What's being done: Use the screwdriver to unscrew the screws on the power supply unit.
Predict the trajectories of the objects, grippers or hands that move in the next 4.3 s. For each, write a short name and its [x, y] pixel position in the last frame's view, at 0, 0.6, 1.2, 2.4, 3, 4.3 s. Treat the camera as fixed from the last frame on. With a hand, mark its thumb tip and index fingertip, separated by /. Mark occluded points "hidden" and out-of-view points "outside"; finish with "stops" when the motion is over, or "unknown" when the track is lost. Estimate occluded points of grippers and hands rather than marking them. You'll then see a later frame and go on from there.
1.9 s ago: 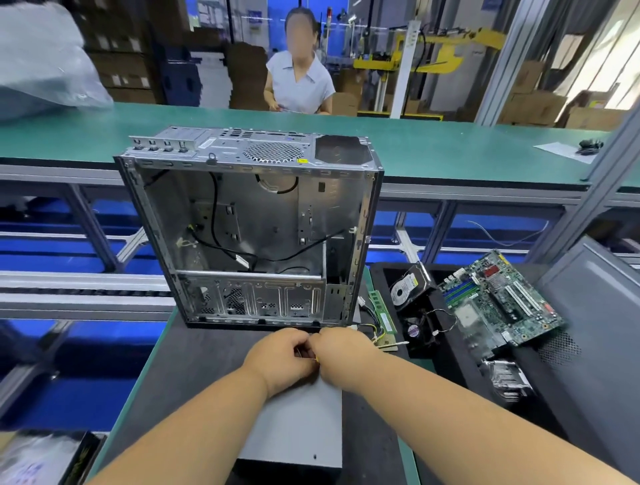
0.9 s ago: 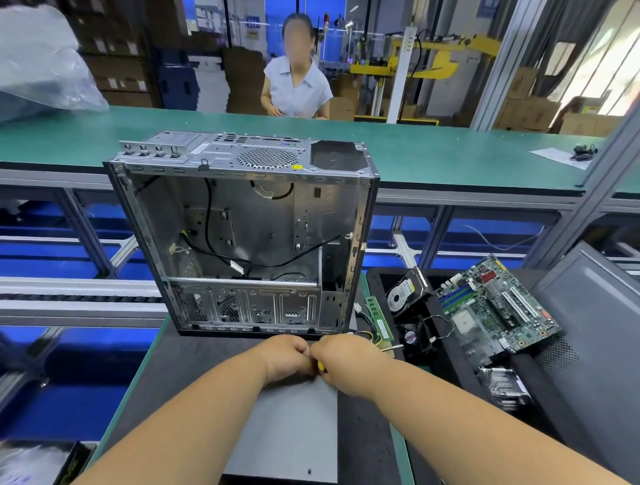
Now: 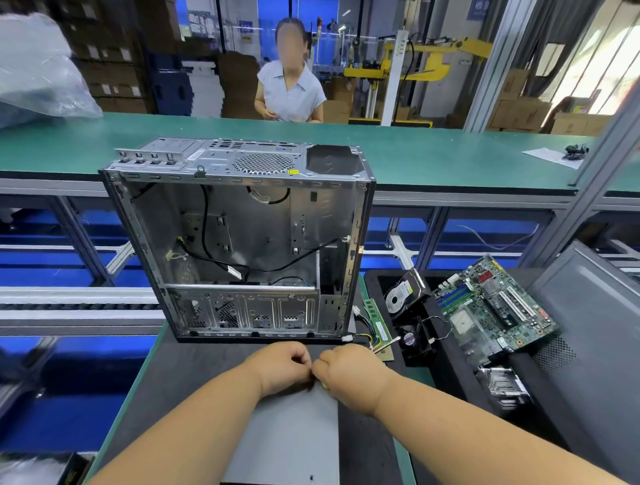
yellow and black screwdriver: [366, 356] [367, 357] [367, 359] [348, 335] [335, 338] [335, 337]
right hand: [337, 398]/[326, 379] [327, 367]/[314, 355] [339, 386]/[328, 376] [348, 323]/[355, 318] [330, 329]/[337, 325] [333, 318]/[334, 311]

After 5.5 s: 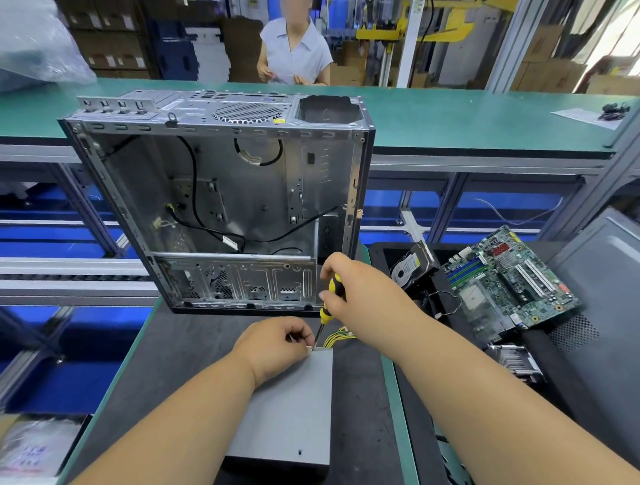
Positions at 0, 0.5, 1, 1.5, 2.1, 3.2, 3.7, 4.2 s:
yellow and black screwdriver: [327, 311] [326, 307] [334, 349] [322, 344] [316, 340] [308, 348] [315, 353] [337, 313]
left hand: [303, 350]/[315, 345] [305, 350]/[314, 344] [301, 344]/[315, 340] [301, 345]/[314, 338] [302, 343]/[314, 338] [276, 335]/[294, 337] [301, 356]/[312, 350] [310, 356]/[314, 349]
right hand: [320, 289]/[324, 280] [317, 294]/[322, 285] [320, 347]/[324, 344] [325, 342]/[321, 334] [318, 342]/[315, 340] [314, 344]/[308, 333] [324, 347]/[312, 330] [330, 318]/[328, 317]

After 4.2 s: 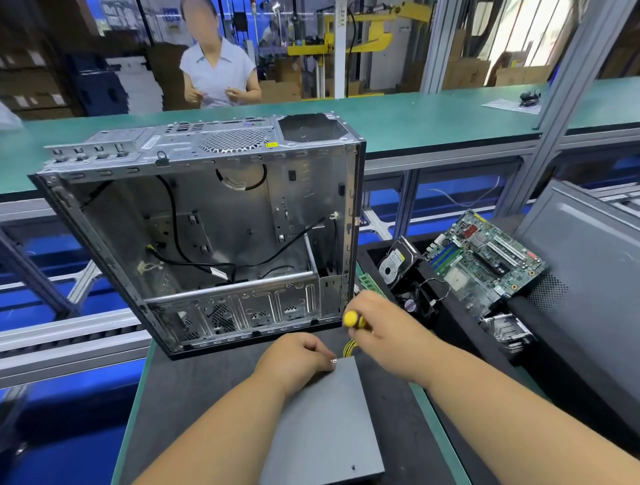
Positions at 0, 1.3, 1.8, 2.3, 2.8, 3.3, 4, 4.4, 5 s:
yellow and black screwdriver: [356, 321] [347, 323] [347, 324] [349, 325] [344, 325] [351, 319] [374, 297] [353, 354] [355, 351]
left hand: [336, 369]/[337, 361] [334, 367]/[338, 358] [335, 365]/[338, 358] [335, 366]/[338, 359] [336, 367]/[339, 360] [333, 366]/[336, 359] [334, 365]/[337, 361] [328, 363]/[335, 355] [322, 363]/[325, 361]
right hand: [350, 327]/[348, 326] [334, 309]/[341, 304] [339, 308]/[331, 290] [346, 311]/[333, 290] [340, 310]/[324, 278] [354, 309]/[337, 281] [363, 303]/[347, 285] [336, 354]/[338, 354] [337, 352]/[326, 342]

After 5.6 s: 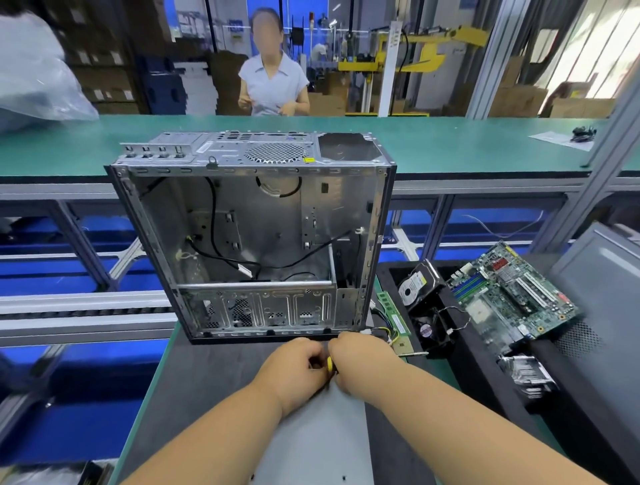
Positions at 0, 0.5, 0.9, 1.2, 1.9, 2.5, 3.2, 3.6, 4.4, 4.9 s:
yellow and black screwdriver: [358, 361] [356, 362] [357, 361] [358, 362] [384, 319] [382, 346] [378, 352] [376, 351] [370, 353] [368, 354]
left hand: [327, 369]/[325, 370] [329, 368]/[322, 371] [329, 370]/[319, 374] [329, 372]/[327, 374] [340, 376]/[331, 371] [345, 383]/[349, 377] stops
right hand: [344, 360]/[336, 352] [345, 364]/[337, 356] [347, 366]/[338, 353] [350, 366]/[340, 359] [371, 323]/[368, 326] [387, 319]/[390, 335] [383, 326]/[384, 339] [379, 327]/[381, 339] [356, 324]/[380, 330] [362, 329]/[378, 327]

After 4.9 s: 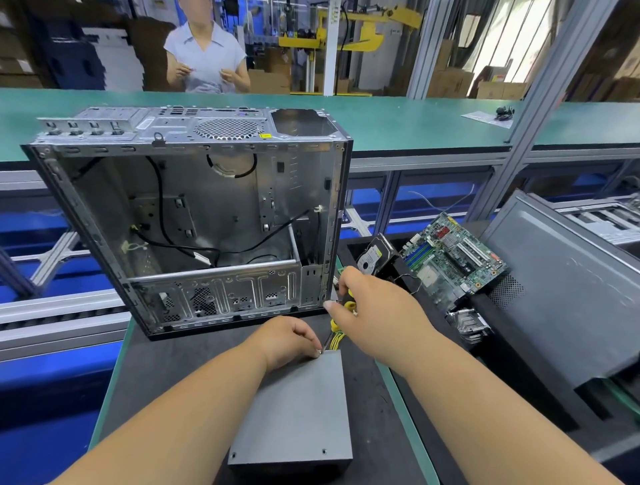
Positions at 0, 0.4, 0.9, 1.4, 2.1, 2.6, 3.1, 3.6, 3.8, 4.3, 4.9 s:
yellow and black screwdriver: [338, 322] [338, 320] [340, 319] [343, 314] [336, 317] [337, 317] [337, 318] [362, 297] [342, 338] [346, 341] [345, 331]
right hand: [330, 300]/[345, 296] [337, 304]/[336, 302] [339, 299]/[330, 298] [340, 300]/[336, 282] [322, 294]/[334, 297] [337, 302]/[333, 291] [338, 307]/[337, 297] [349, 302]/[345, 299] [329, 342]/[322, 338] [333, 343]/[325, 343] [331, 339]/[320, 335]

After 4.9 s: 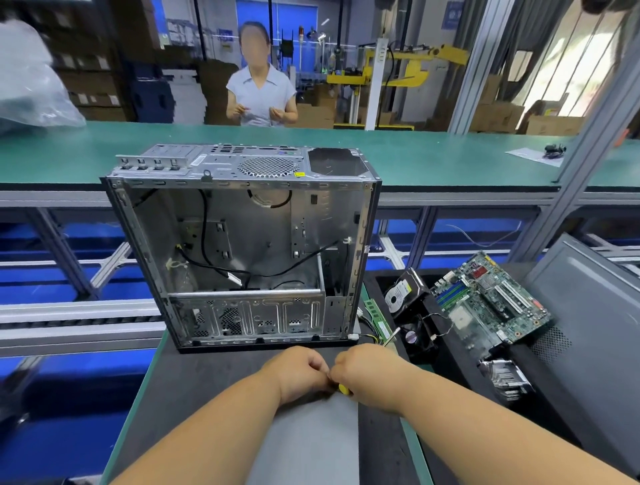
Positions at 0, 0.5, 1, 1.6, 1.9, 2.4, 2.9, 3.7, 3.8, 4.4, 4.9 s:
yellow and black screwdriver: [364, 368] [362, 366] [361, 365] [350, 366] [352, 367] [353, 387] [359, 397] [359, 412] [358, 411] [349, 402] [362, 361]
grey power supply unit: [306, 441] [310, 442] [313, 439] [315, 433] [315, 432] [297, 433] [277, 434] [279, 427] stops
left hand: [337, 390]/[334, 387] [324, 384]/[335, 386] [315, 371]/[320, 373] [309, 375]/[286, 378] [310, 374]/[285, 379] [315, 374]/[298, 374] [322, 399]/[299, 361] [324, 425]/[310, 370] [322, 425]/[310, 372] [322, 418]/[311, 374] [321, 418]/[310, 374]
right hand: [349, 375]/[339, 369] [354, 377]/[339, 375] [345, 377]/[334, 376] [341, 378]/[327, 371] [340, 375]/[327, 371] [334, 382]/[327, 376] [338, 394]/[338, 391] [334, 416]/[333, 404] [334, 416]/[331, 404] [343, 405]/[332, 401] [356, 340]/[362, 345]

